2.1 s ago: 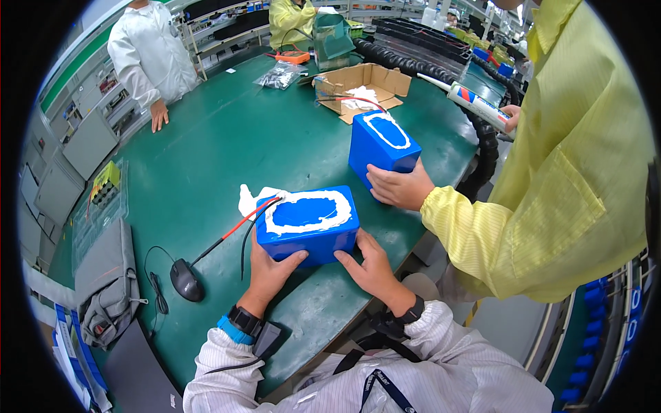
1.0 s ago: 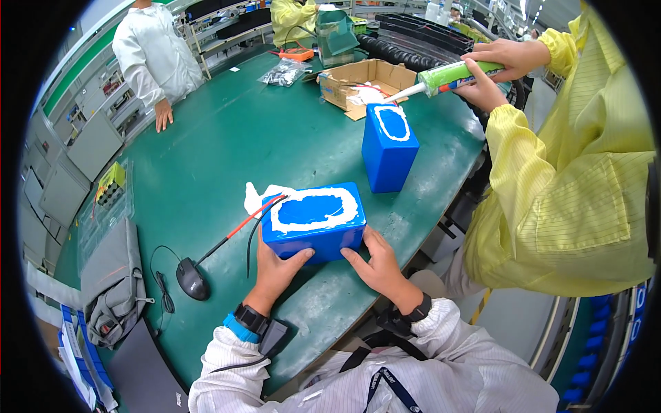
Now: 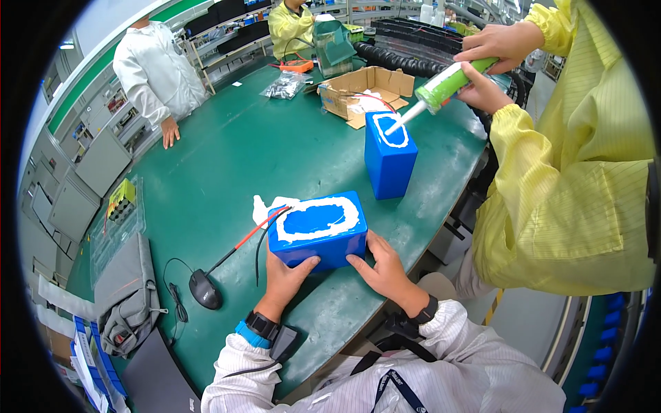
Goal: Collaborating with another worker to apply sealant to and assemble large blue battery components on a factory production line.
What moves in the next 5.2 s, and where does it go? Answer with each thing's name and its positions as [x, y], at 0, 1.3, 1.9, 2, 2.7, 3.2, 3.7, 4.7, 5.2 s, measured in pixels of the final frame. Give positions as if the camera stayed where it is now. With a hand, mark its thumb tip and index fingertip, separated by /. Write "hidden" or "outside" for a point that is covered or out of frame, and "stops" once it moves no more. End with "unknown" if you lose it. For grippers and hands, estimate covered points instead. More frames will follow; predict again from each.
blue battery pack with red and black wires: [317, 230] [321, 229] [317, 229] [316, 229] [312, 230] [305, 230] [286, 236] [300, 232] [317, 238]
left hand: [318, 259]/[287, 228] [319, 256]/[291, 226] [316, 257]/[286, 226] [315, 257]/[286, 227] [311, 256]/[287, 229] [303, 256]/[281, 232] [272, 261]/[256, 247] [290, 253]/[268, 239] [318, 268]/[281, 242]
right hand: [348, 259]/[361, 226] [349, 258]/[363, 226] [347, 257]/[362, 226] [347, 257]/[361, 225] [343, 258]/[359, 226] [341, 257]/[355, 225] [337, 263]/[348, 230] [344, 257]/[352, 228] [355, 249]/[362, 224]

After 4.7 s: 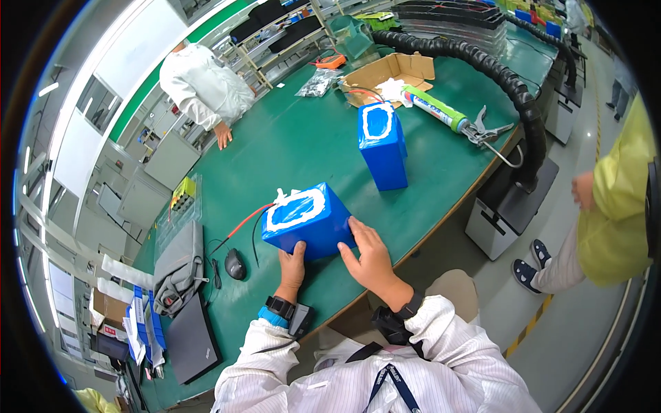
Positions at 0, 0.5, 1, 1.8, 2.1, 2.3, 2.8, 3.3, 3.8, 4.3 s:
blue battery pack with red and black wires: [308, 221] [321, 227] [330, 231] [344, 229] [350, 230] [351, 230] [360, 241] [362, 226] [315, 236] [320, 246]
left hand: [300, 239]/[290, 226] [323, 253]/[297, 229] [329, 254]/[304, 226] [320, 230]/[322, 217] [325, 232]/[338, 234] [325, 232]/[339, 235] [346, 260]/[332, 228] [364, 262]/[330, 234] [339, 260]/[330, 234] [306, 262]/[326, 252]
right hand: [341, 245]/[352, 219] [350, 238]/[362, 216] [357, 246]/[372, 221] [367, 215]/[369, 200] [365, 210]/[371, 204] [365, 211]/[371, 204] [370, 246]/[379, 207] [361, 256]/[401, 206] [331, 256]/[336, 220] [319, 295]/[309, 268]

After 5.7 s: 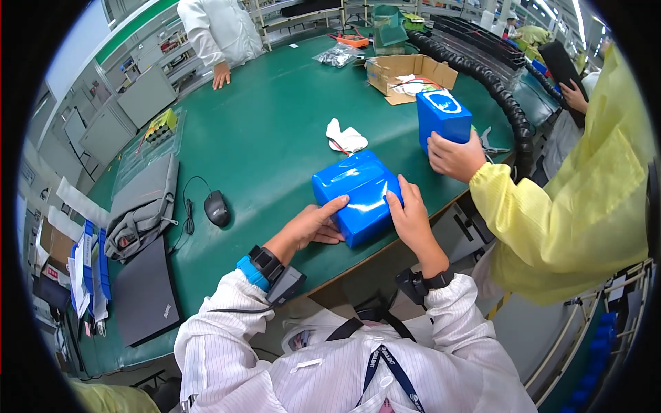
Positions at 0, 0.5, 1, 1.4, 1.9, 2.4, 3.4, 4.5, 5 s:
blue battery pack with red and black wires: [357, 196] [370, 191] [365, 191] [367, 190] [360, 192] [364, 190] [366, 190] [355, 190] [351, 189]
left hand: [342, 193]/[339, 224] [359, 236]/[327, 203] [359, 236]/[327, 202] [362, 236]/[331, 198] [357, 237]/[327, 198] [360, 235]/[330, 197] [360, 236]/[328, 197] [351, 234]/[324, 197] [348, 236]/[320, 196]
right hand: [388, 193]/[399, 176] [397, 213]/[406, 182] [424, 192]/[415, 181] [397, 195]/[388, 184] [412, 211]/[405, 206] [411, 213]/[405, 208] [410, 216]/[403, 212] [401, 215]/[397, 210] [382, 205]/[395, 182]

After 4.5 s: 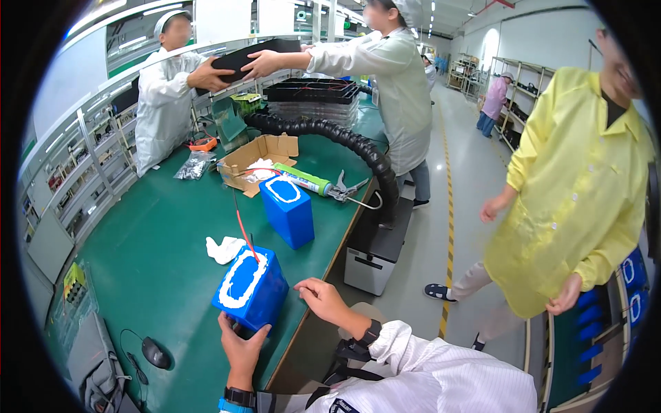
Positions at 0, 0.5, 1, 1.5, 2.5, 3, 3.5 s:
left hand: [268, 326]/[230, 306] [267, 329]/[227, 307] [266, 325]/[228, 310] [277, 313]/[232, 301] [238, 300]/[256, 308] [231, 295]/[256, 325] [230, 295]/[250, 333]
right hand: [299, 289]/[295, 286] [277, 290]/[279, 266] [274, 296]/[275, 271] [283, 280]/[281, 263] [272, 285]/[284, 263] [264, 283]/[279, 268] [259, 284]/[273, 270]

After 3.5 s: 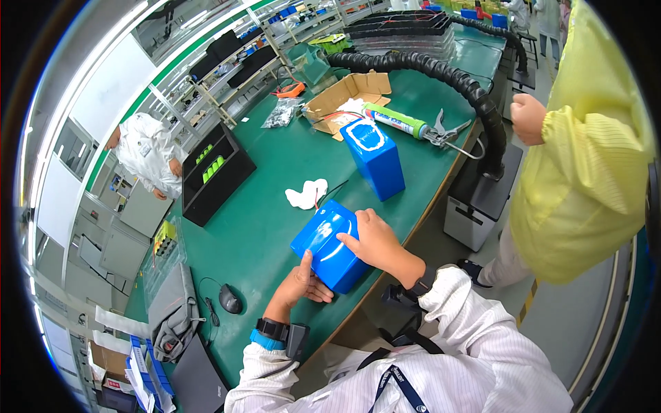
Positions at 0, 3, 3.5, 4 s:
caulking gun with green sealant tube: [403, 123] [404, 126] [403, 122] [415, 99]
right hand: [339, 237]/[356, 221] [438, 150]/[439, 132] [441, 140]/[439, 132] [464, 125]/[466, 118]

